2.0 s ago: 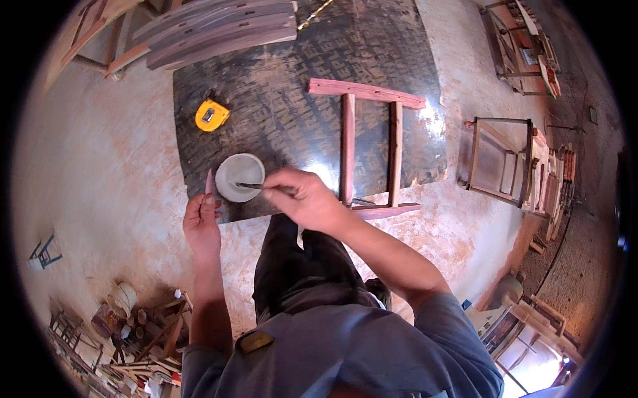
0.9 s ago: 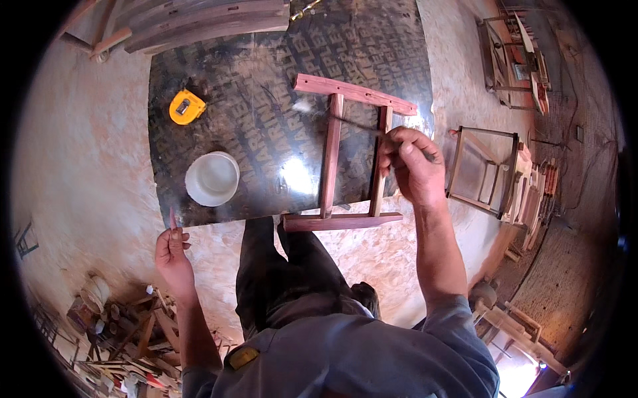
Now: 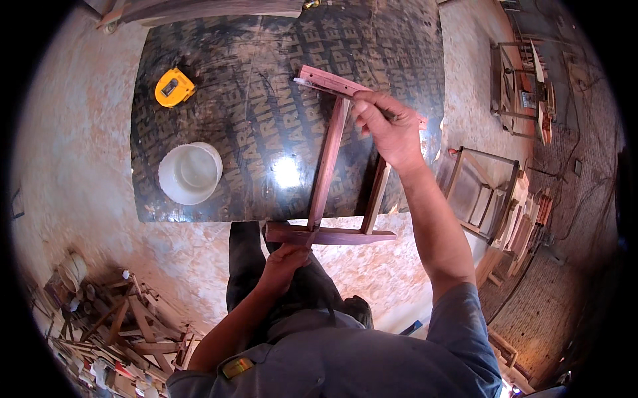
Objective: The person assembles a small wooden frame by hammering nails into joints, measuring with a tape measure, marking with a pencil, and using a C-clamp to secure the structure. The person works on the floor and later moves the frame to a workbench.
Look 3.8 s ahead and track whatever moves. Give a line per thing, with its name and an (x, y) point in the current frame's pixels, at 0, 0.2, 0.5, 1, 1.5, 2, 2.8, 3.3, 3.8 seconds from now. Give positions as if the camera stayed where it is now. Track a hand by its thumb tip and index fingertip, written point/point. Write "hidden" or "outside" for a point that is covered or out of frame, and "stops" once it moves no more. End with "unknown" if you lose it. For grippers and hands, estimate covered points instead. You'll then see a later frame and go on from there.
reddish wooden frame with two crossbars: (349, 167) (349, 167) (358, 174) (406, 138) (484, 140) (473, 218) (458, 190) (461, 177) (462, 166)
thin dark glue applicator stick: (344, 97) (350, 101) (402, 116) (496, 187) (485, 238) (431, 234) (405, 224) (417, 228) (427, 235)
small reddish wood sliver: (311, 239) (311, 235) (298, 236) (321, 125) (565, 155) (507, 227) (503, 201) (509, 178) (505, 156)
left hand: (302, 252)/(307, 247) (303, 248)/(308, 244) (297, 249)/(299, 243) (308, 156)/(301, 156) (558, 159)/(569, 161) (508, 218)/(517, 221) (512, 198)/(516, 192) (517, 178)/(516, 168) (511, 150)/(511, 143)
right hand: (358, 105)/(354, 98) (361, 115)/(358, 108) (422, 133)/(415, 126) (509, 211)/(503, 202) (491, 256)/(486, 247) (432, 247)/(429, 239) (402, 237)/(402, 232) (416, 239)/(415, 234) (423, 246)/(424, 241)

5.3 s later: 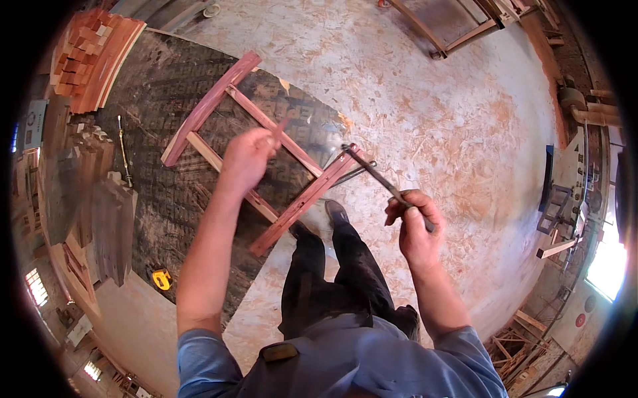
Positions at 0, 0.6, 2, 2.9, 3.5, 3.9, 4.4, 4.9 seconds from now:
thin dark glue applicator stick: (387, 185) (383, 184) (260, 303) (194, 297) stops
small reddish wood sliver: (279, 129) (315, 162) (300, 256) (260, 260) (319, 165) (329, 154) (334, 155) (337, 152)
left hand: (272, 138)/(276, 141) (306, 168)/(304, 175) (294, 263)/(299, 261) (254, 274)/(258, 275) (306, 167)/(296, 176) (320, 144)/(313, 147) (332, 144)/(326, 146) (333, 141)/(326, 141)
right hand: (405, 208)/(401, 199) (397, 206)/(391, 197) (283, 308)/(275, 303) (318, 204)/(321, 193) (396, 182)/(397, 179) (406, 178)/(406, 178) (399, 176)/(398, 175) (363, 144)/(362, 135)

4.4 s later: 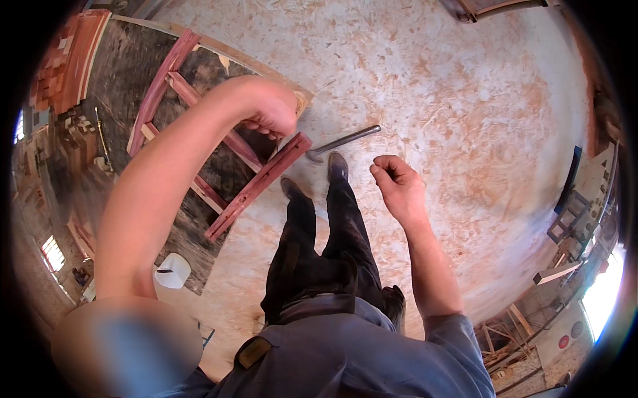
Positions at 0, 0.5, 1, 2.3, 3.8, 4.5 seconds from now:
left hand: (274, 133)/(267, 135) (275, 130)/(265, 130) (283, 134)/(279, 131) (279, 143)/(279, 137) stops
right hand: (372, 169)/(374, 166) (321, 130)/(322, 116) (316, 126)/(313, 116) (312, 136)/(301, 133) (320, 154)/(314, 145) (313, 155)/(311, 144)

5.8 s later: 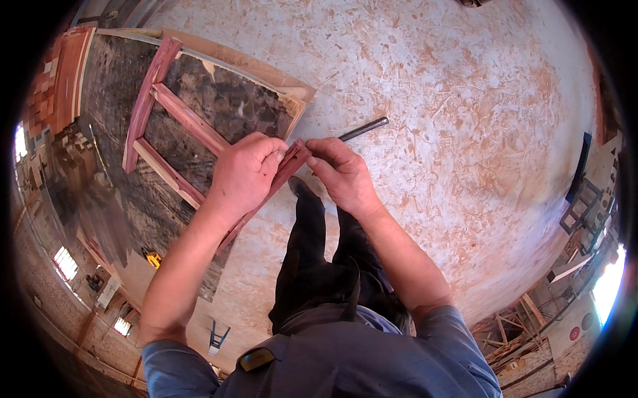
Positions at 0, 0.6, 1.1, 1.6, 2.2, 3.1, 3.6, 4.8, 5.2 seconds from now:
reddish wooden frame with two crossbars: (191, 154) (194, 155) (194, 156) (193, 156) (192, 157) (196, 156) (196, 155) (195, 151) (187, 142)
left hand: (277, 154)/(281, 147) (289, 173)/(284, 149) (289, 171)/(285, 149) (291, 170)/(285, 147) (289, 169)/(285, 144) (285, 174)/(268, 134) (270, 174)/(259, 138) (298, 172)/(290, 163) (281, 148)/(272, 144)
right hand: (309, 160)/(304, 147) (309, 160)/(306, 147) (308, 160)/(305, 146) (309, 160)/(306, 145) (309, 159)/(304, 145) (317, 164)/(296, 141) (316, 164)/(296, 148) (314, 161)/(297, 150) (299, 137)/(274, 125)

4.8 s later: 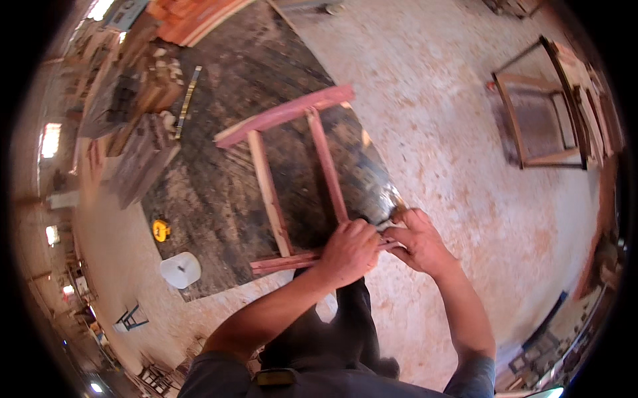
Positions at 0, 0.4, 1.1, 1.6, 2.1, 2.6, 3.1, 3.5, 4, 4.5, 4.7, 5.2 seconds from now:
reddish wooden frame with two crossbars: (299, 181) (294, 167) (299, 159) (298, 158) (287, 166) (287, 166) (287, 166) (287, 166) (287, 166) (303, 145) (306, 141) (325, 132)
left hand: (373, 249)/(375, 240) (374, 227)/(371, 221) (376, 212)/(375, 207) (376, 217)/(372, 206) (345, 234)/(339, 214) (232, 267)/(245, 259) (241, 262)/(246, 259) (228, 301)/(231, 296) (267, 359)/(269, 359) (303, 370)/(301, 367) (315, 377)/(315, 375) (290, 370)/(292, 368)
right hand: (392, 248)/(389, 235) (391, 226)/(384, 210) (395, 213)/(387, 188) (404, 229)/(410, 188) (401, 274)/(413, 251) (412, 276)/(418, 265) (413, 293)/(419, 281) (379, 306)/(387, 291) (351, 235)/(357, 211) (329, 149)/(348, 137) (329, 142)/(348, 133) (348, 127)/(359, 124)

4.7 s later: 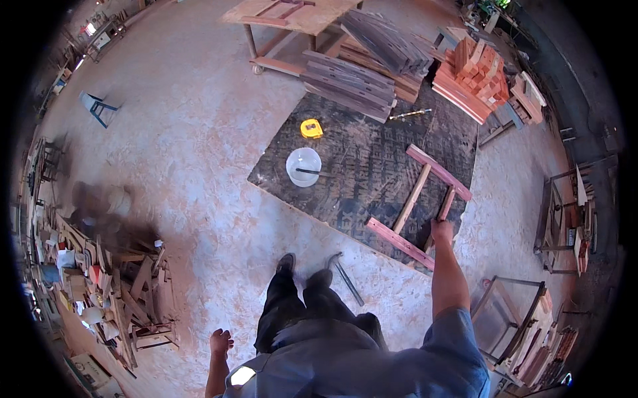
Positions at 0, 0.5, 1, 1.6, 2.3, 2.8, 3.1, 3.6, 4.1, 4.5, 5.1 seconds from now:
reddish wooden frame with two crossbars: (427, 207) (430, 212) (479, 215) (278, 49) (232, 23) (245, 9) (260, 2) outside (294, 15) (293, 18) (282, 17)
left hand: (226, 333)/(226, 331) (218, 309)/(218, 308) (197, 261)/(197, 259) (146, 163)/(148, 160) (132, 142)/(133, 142) (139, 77)/(139, 78) (152, 65)/(152, 65) (186, 19)/(185, 20) outside/(221, 1) outside outside
right hand: (430, 219)/(437, 224) (437, 222)/(439, 226) (493, 240)/(492, 247) (299, 53)/(310, 57) (239, 23)/(243, 26) (249, 10)/(252, 15) (264, 5)/(266, 10) (283, 7)/(281, 11) (289, 22)/(288, 28) (290, 25)/(286, 31) (276, 21)/(270, 26)

